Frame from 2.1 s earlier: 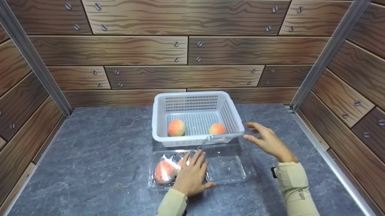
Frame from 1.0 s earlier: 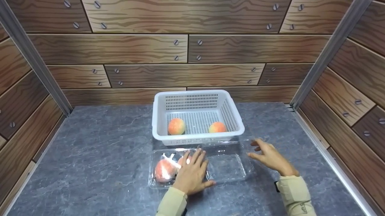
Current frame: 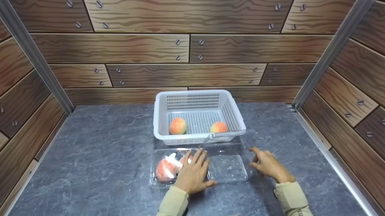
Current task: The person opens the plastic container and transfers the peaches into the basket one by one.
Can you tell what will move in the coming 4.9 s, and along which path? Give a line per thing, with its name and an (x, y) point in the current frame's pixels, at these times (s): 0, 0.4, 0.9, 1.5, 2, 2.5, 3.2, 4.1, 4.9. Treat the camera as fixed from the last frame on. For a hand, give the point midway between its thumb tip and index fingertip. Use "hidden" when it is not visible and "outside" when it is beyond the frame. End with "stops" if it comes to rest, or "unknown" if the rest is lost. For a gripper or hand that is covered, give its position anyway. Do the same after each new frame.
empty clear plastic clamshell container: (228, 159) (229, 159) (240, 157) (265, 153) (266, 144) (268, 140) (266, 136) stops
left hand: (218, 171) (218, 170) (214, 170) (204, 169) (198, 171) (192, 172) (184, 173) (181, 174) (178, 174)
right hand: (252, 158) (256, 159) (270, 160) (292, 157) (299, 148) (297, 144) (299, 143) (265, 148) (228, 157)

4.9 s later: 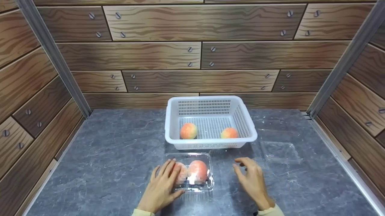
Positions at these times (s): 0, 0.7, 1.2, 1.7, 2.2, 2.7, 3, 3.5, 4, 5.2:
right hand: (239, 164) (211, 176) (205, 179) stops

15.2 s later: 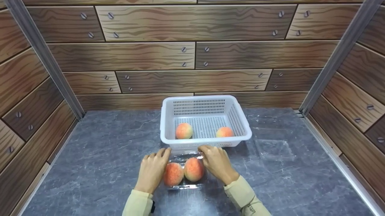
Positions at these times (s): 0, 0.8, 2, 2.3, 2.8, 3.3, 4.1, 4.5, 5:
left hand: (172, 154) (172, 143) (168, 148) (166, 157) (177, 172) (177, 178) unknown
right hand: (208, 154) (206, 144) (208, 142) (210, 145) (213, 149) (209, 154) (197, 167) (195, 170) (195, 173)

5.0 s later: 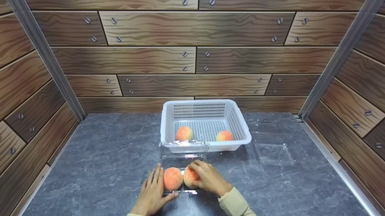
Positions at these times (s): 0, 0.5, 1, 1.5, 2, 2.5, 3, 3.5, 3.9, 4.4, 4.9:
red and yellow peach: (192, 176) (192, 177) (192, 177) (193, 171) (195, 170) (198, 166) (202, 165) (203, 166) (205, 165) (208, 165) (213, 162)
right hand: (195, 176) (195, 175) (194, 177) (195, 172) (197, 170) (200, 166) (202, 165) (204, 166) (206, 166) (210, 165) (214, 163)

